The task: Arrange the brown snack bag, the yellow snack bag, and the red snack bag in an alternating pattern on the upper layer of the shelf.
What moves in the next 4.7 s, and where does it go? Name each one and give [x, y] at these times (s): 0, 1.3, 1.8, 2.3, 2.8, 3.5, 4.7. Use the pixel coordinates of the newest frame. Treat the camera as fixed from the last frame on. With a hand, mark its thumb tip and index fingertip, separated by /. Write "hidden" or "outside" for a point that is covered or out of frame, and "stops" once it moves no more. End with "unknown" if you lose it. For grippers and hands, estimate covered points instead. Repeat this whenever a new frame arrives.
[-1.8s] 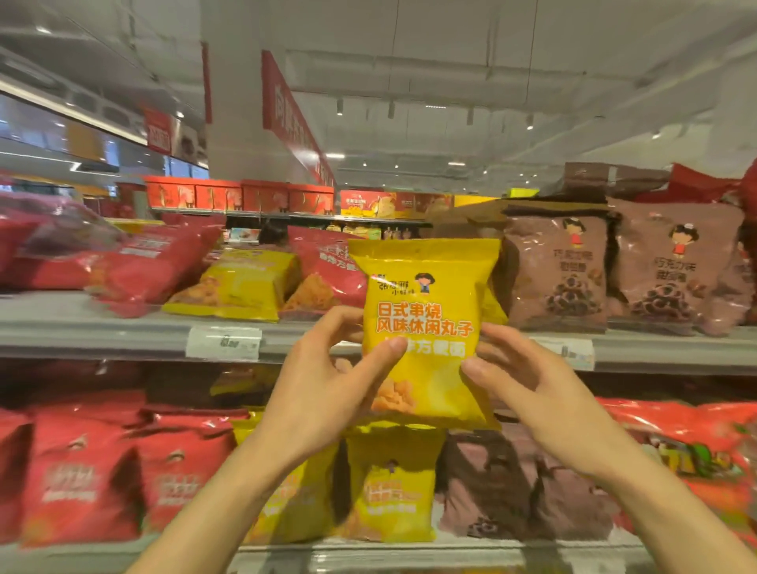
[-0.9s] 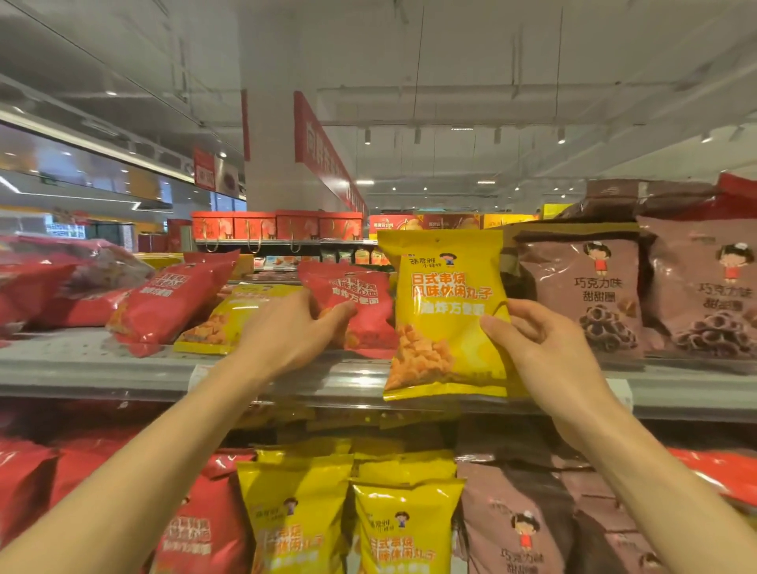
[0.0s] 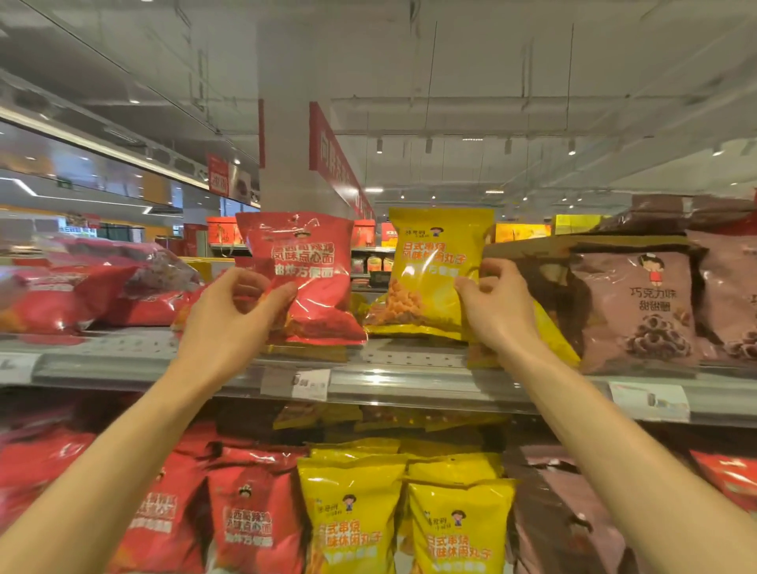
yellow noodle snack bag: [433, 272] [405, 320] stops
red noodle snack bag: [302, 277] [310, 388] [158, 437] [25, 368] [114, 277] [121, 314] [48, 327]
left hand: [293, 281]/[274, 286] [288, 409]/[272, 402] [133, 474]/[132, 460] [8, 394]/[24, 385] [106, 281]/[99, 283] [119, 315]/[145, 279] [25, 452]/[34, 437]
right hand: [456, 273]/[477, 262] [445, 396]/[436, 381] [343, 476]/[336, 465] [201, 418]/[200, 411] [187, 306]/[217, 287] [202, 319]/[207, 287] [182, 451]/[191, 442]

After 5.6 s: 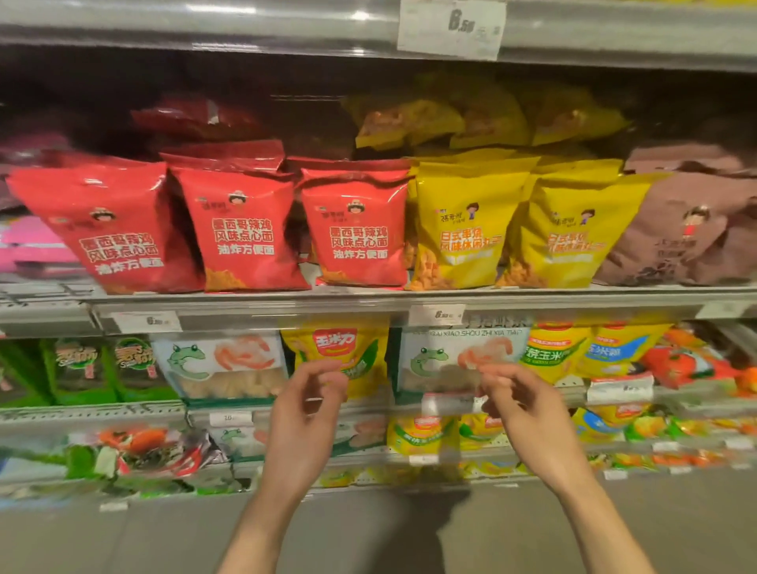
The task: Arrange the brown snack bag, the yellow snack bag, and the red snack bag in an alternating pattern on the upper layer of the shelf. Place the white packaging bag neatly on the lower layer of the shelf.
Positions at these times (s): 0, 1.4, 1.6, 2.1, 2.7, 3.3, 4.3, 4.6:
white shrimp stick bag: [459, 355] [477, 359] [478, 363] [479, 367] [462, 384] [331, 412] [318, 416] [348, 412]
yellow and green corn pouch: [338, 357] [338, 357] [338, 357] [338, 357] [338, 357] [338, 357] [370, 327] [439, 355]
left hand: [338, 378]/[344, 370] [437, 351]/[431, 354] [430, 367]/[424, 375] [442, 374]/[406, 351] [437, 402]/[398, 358] [289, 425]/[272, 398] [280, 426]/[262, 402] [318, 414]/[297, 393]
right hand: [491, 378]/[477, 376] [532, 342]/[522, 347] [537, 348]/[526, 354] [539, 353]/[527, 357] [528, 349]/[515, 363] [398, 359]/[379, 373] [418, 342]/[415, 354] [460, 343]/[465, 350]

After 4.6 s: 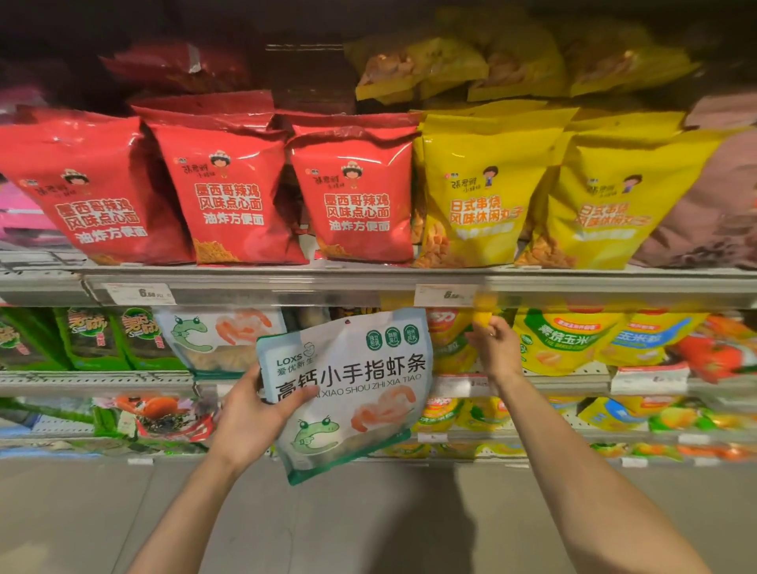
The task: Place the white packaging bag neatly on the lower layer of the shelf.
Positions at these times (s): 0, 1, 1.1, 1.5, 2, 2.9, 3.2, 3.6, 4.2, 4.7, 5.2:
white shrimp stick bag: [349, 393] [371, 396] [370, 400] [365, 391] [358, 355] [365, 358] [363, 339] [366, 335] [378, 340] [371, 340] [363, 339]
yellow and green corn pouch: [450, 336] [488, 337] stops
left hand: [315, 395]/[295, 373] [336, 386]/[320, 362] [332, 388]/[317, 363] [323, 362]/[302, 340] [317, 384]/[295, 368] [316, 367]/[309, 367] [315, 342]/[307, 338] [322, 338]/[307, 327] [326, 355]/[321, 336] [319, 352]/[311, 335] [289, 360]/[285, 343]
right hand: [473, 325]/[477, 332] [465, 378]/[464, 368] [422, 399]/[426, 383] [397, 379]/[396, 382] [390, 330]/[394, 332] [406, 360]/[401, 363] [404, 334]/[404, 329] [395, 337]/[401, 320] [406, 364]/[412, 346] [399, 356]/[406, 341] [413, 367]/[426, 356]

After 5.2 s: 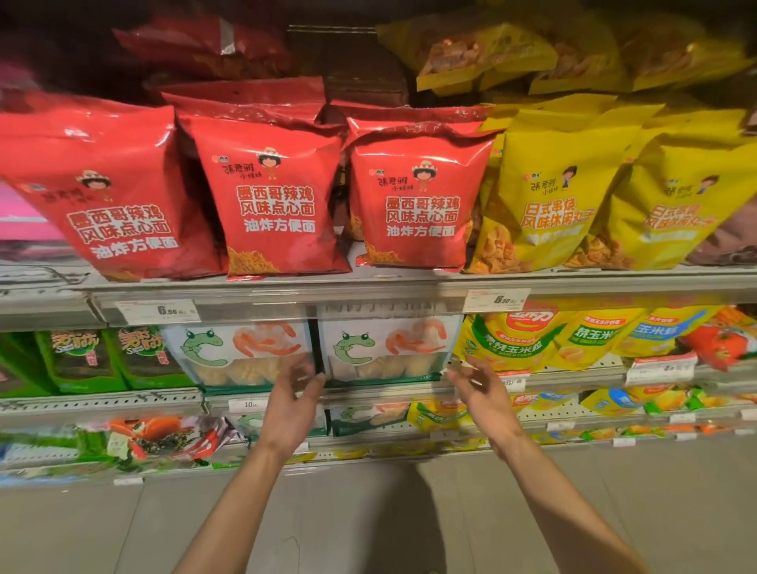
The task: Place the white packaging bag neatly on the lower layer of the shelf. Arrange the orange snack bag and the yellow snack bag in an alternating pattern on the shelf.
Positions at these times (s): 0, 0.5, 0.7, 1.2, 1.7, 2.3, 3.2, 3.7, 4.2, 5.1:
orange-red potato snack bag: [721, 340] [721, 340] [721, 340] [721, 340] [721, 340] [721, 340] [720, 333] [739, 346] outside outside
left hand: [321, 374]/[312, 354] [395, 411]/[402, 398] [469, 423]/[476, 413] outside outside outside [733, 359]/[725, 338] outside/[746, 347] outside outside
right hand: [452, 373]/[461, 360] [530, 458]/[527, 446] [615, 471]/[609, 459] outside outside outside outside outside outside outside

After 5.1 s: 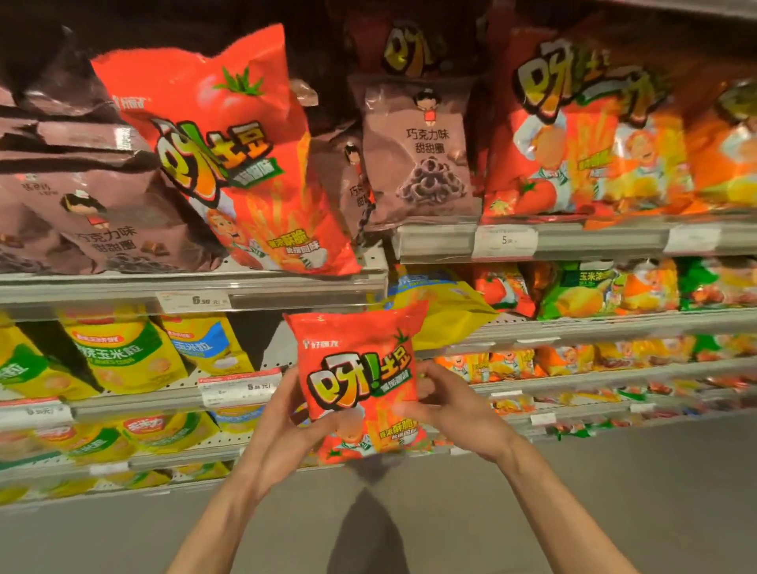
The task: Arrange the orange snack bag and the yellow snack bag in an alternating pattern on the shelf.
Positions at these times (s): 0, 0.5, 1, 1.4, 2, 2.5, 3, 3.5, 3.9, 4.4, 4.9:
orange-red potato snack bag: [360, 383] [433, 351] [401, 340] [395, 347] [449, 359] [440, 341] [440, 319] [451, 315] [446, 304] [441, 296] [437, 299]
yellow and blue corn pouch: [438, 305] [438, 305] [441, 305] [440, 309] [502, 310] [526, 313] [523, 314] stops
left hand: [360, 420]/[334, 364] [429, 388]/[402, 349] [394, 378]/[375, 343] [387, 383]/[369, 348] [437, 379]/[419, 357] [437, 357]/[408, 354] [421, 305]/[388, 317] [447, 366]/[430, 317] [444, 308]/[404, 290] [431, 296]/[403, 279] [422, 321]/[409, 293]
right hand: [397, 411]/[400, 385] [482, 382]/[476, 359] [459, 288]/[456, 318] [446, 314]/[453, 310] [533, 339]/[524, 330] [569, 345]/[558, 334] [568, 347]/[555, 335] [565, 347]/[553, 339] [565, 348]/[555, 336] [566, 349]/[555, 336] [568, 354]/[555, 342]

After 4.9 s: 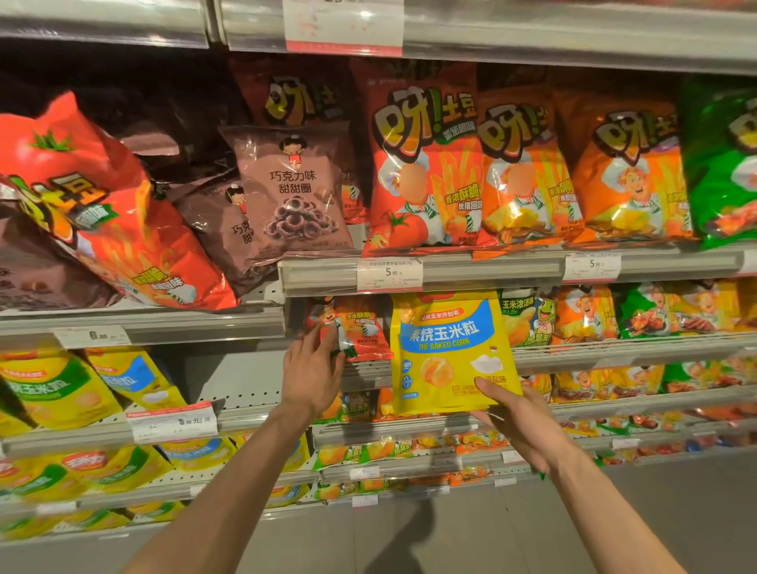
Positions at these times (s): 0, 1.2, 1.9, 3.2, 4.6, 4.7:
orange-red potato snack bag: [352, 330] [317, 331] stops
yellow and blue corn pouch: [452, 348] [379, 422] [222, 416] [235, 362] stops
left hand: [340, 352]/[331, 324] [360, 448]/[348, 418] [197, 444]/[180, 417] [219, 371]/[204, 344] [212, 374]/[198, 357] [208, 377]/[197, 360]
right hand: [478, 385]/[471, 372] [414, 440]/[405, 429] [243, 432]/[247, 419] [241, 363]/[277, 333] [244, 381]/[274, 365] [241, 378]/[269, 363]

